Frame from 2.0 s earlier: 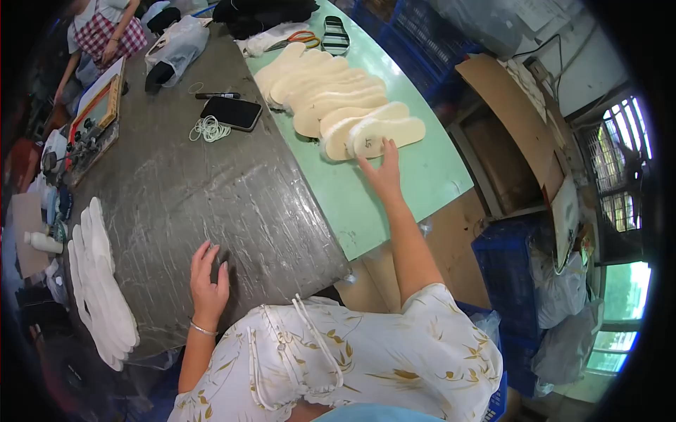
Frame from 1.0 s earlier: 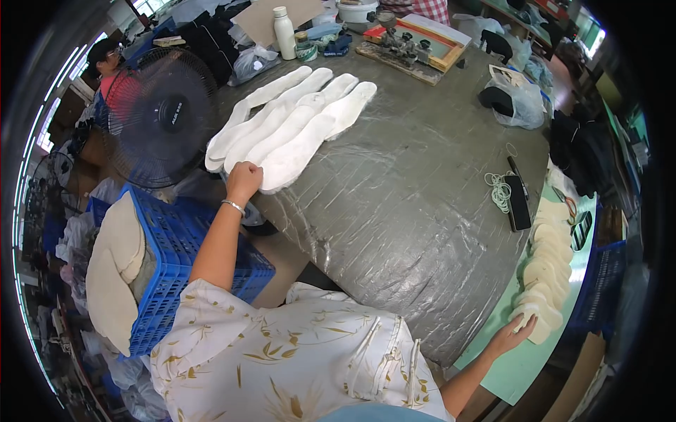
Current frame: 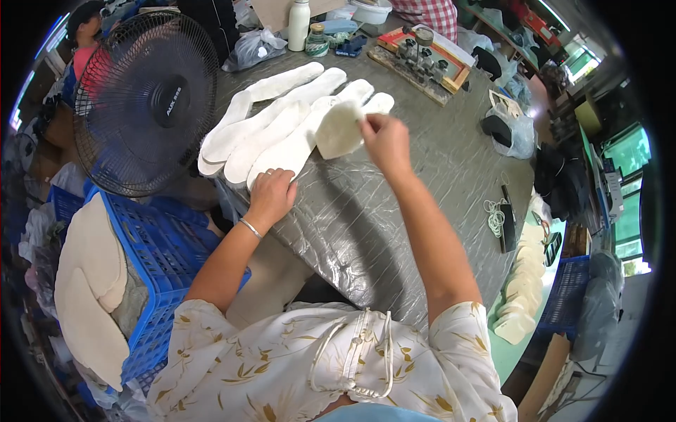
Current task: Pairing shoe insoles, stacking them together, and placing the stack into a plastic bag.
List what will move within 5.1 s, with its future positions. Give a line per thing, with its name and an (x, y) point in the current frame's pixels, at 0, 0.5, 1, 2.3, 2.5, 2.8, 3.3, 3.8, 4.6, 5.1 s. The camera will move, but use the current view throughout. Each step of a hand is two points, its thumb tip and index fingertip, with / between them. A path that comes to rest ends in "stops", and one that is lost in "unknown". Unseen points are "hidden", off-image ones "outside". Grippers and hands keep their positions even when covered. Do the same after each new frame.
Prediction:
white fleece insole: (339, 131) (353, 105) (360, 92) (393, 271) (398, 272) (413, 287) stops
cream insole with size mark: (90, 328) (90, 328) (90, 328) (90, 328) (90, 328) (90, 328) (90, 342) (64, 296) (46, 232) (443, 359)
left hand: (293, 185)/(292, 177) (303, 191)/(305, 176) (338, 163)/(340, 153) (331, 218)/(332, 205) (310, 242)/(311, 229) (255, 275)/(251, 263) (131, 349)/(118, 345) (43, 289)/(41, 287) unknown
right hand: (361, 122)/(365, 122) (372, 86)/(380, 75) (384, 72)/(385, 62) (441, 303)/(436, 306) (447, 304)/(440, 309) (450, 300)/(449, 306) (494, 288)/(493, 286) (501, 268)/(498, 264) (464, 272)/(463, 258) (446, 333)/(466, 308)

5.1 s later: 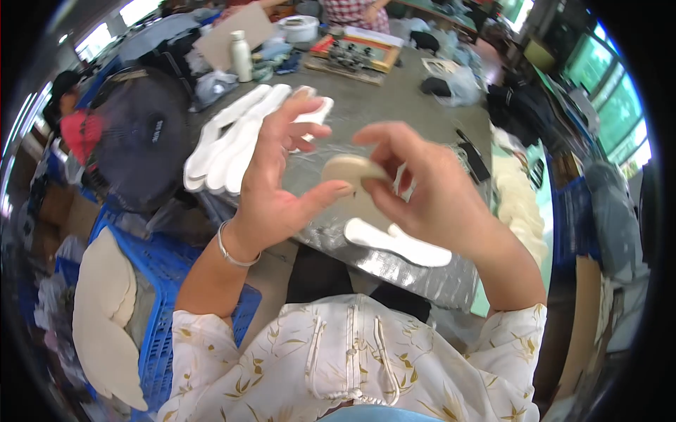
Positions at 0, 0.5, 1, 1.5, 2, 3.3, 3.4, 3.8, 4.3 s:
cream insole with size mark: (353, 175) (456, 176) (425, 231) (412, 238) (409, 244) (405, 235) (404, 234) (400, 229) (402, 229)
left hand: (343, 187)/(331, 122) (366, 199)/(372, 199) (338, 229)/(333, 210) (323, 235)/(318, 215) (320, 229)/(315, 212) (326, 238)/(324, 224) (326, 238)/(324, 224) (334, 237)/(336, 223) (333, 238)/(337, 226)
right hand: (375, 185)/(367, 147) (508, 184)/(507, 176) (464, 262)/(462, 265) (448, 266)/(444, 270) (444, 262)/(438, 267) (446, 269)/(442, 273) stops

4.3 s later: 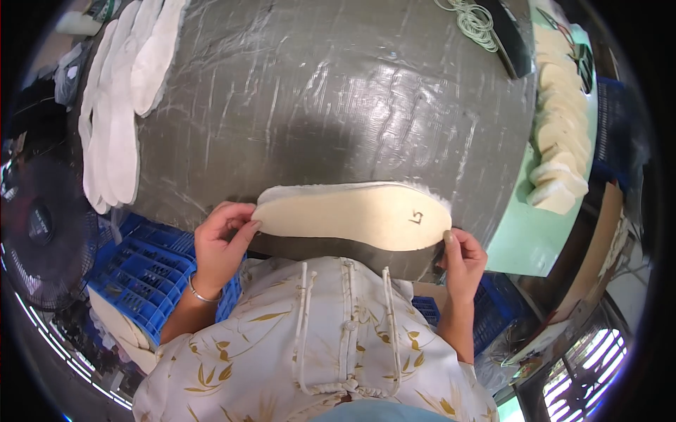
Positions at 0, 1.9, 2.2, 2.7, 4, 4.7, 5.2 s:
white fleece insole: (351, 186) (324, 181) (250, 210) (280, 205) hidden outside (410, 248)
cream insole with size mark: (354, 214) (342, 210) (318, 199) (363, 203) (472, 303) (526, 311) (467, 288)
left hand: (254, 225)/(252, 207) (260, 205)/(261, 194) (232, 202)/(224, 173) (279, 199)/(312, 164) (116, 8)/outside (427, 126)/(460, 78) (300, 159)/(281, 124)
right hand: (448, 235)/(443, 233) (368, 246)/(380, 192) (324, 225)/(312, 158) (324, 240)/(389, 144) (515, 298)/(525, 283) (566, 307)/(574, 285) (494, 241)/(487, 227)

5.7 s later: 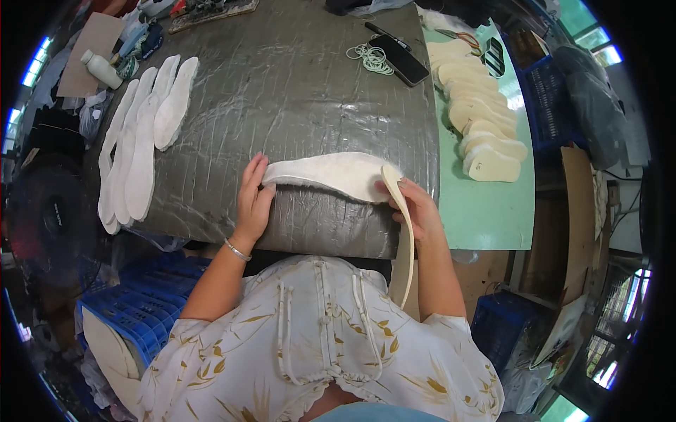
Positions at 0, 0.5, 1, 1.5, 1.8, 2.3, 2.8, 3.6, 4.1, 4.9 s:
cream insole with size mark: (402, 232) (409, 234) (398, 224) (352, 175) (327, 169) (308, 167) (330, 171) (336, 187) stops
left hand: (262, 184)/(268, 162) (361, 203)/(359, 175) (376, 185)/(374, 177) (302, 158)/(307, 146) (257, 155)/(261, 140) (218, 162)/(221, 141) (247, 178)/(246, 165) (269, 195)/(265, 189) (268, 196)/(256, 183) (268, 198)/(265, 184)
right hand: (401, 185)/(391, 182) (407, 188)/(399, 182) (400, 200)/(399, 192) (448, 194)/(422, 183) (412, 182)/(394, 177) (398, 171)/(389, 172) (425, 183)/(426, 182) (437, 209)/(440, 210) stops

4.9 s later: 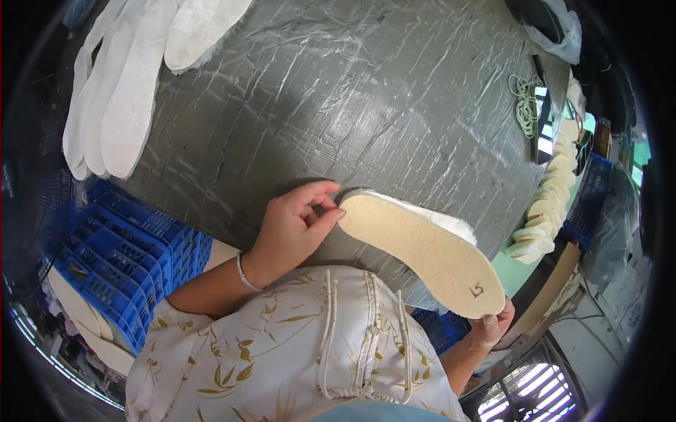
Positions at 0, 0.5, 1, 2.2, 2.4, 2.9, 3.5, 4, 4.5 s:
cream insole with size mark: (425, 248) (425, 249) (421, 246) (406, 239) (407, 239) (410, 239) (399, 236) (398, 237) (394, 234)
left hand: (335, 215)/(336, 191) (336, 214)/(343, 195) (330, 215)/(337, 200) (315, 214)/(322, 201) (313, 214)/(320, 202) (301, 212)/(304, 202) (286, 201)/(283, 192) (286, 199)/(276, 191) (280, 191)/(276, 182)
right hand: (489, 318)/(487, 307) (489, 318)/(487, 307) (489, 304)/(485, 299) (462, 278)/(462, 277) (459, 278)/(460, 276) (459, 276)/(459, 273) (447, 273)/(448, 272) stops

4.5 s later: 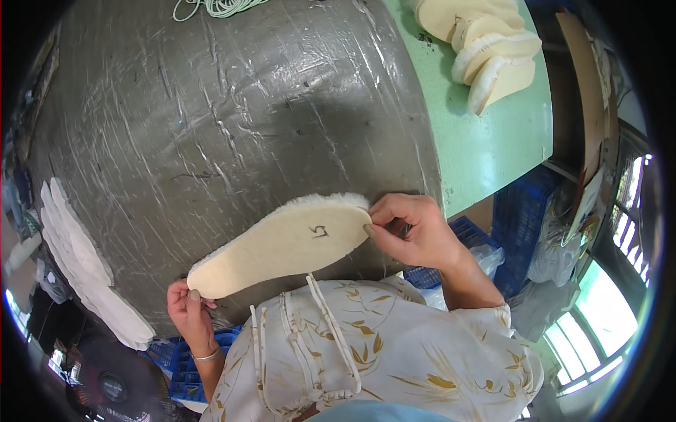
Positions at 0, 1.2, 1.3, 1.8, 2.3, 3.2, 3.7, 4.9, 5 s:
white fleece insole: (279, 210) (297, 224) (297, 210) (298, 244) (256, 358) (179, 367) (240, 365) (247, 395) (211, 382)
cream insole with size mark: (281, 246) (295, 255) (296, 249) (247, 288) (217, 391) (137, 369) (109, 285) (140, 380) (143, 390)
left hand: (194, 290)/(190, 285) (287, 259)/(274, 238) (304, 265)/(282, 245) (291, 291)/(284, 290) (236, 389)/(232, 385) (124, 379)/(125, 361) (47, 304)/(51, 290) (91, 390)/(74, 362) (102, 400)/(82, 372)
right hand: (375, 229)/(380, 228) (373, 237)/(376, 234) (370, 234)/(375, 229) (334, 310)/(336, 313) (263, 385)/(243, 405) (222, 413)/outside (296, 401)/(292, 407) outside outside

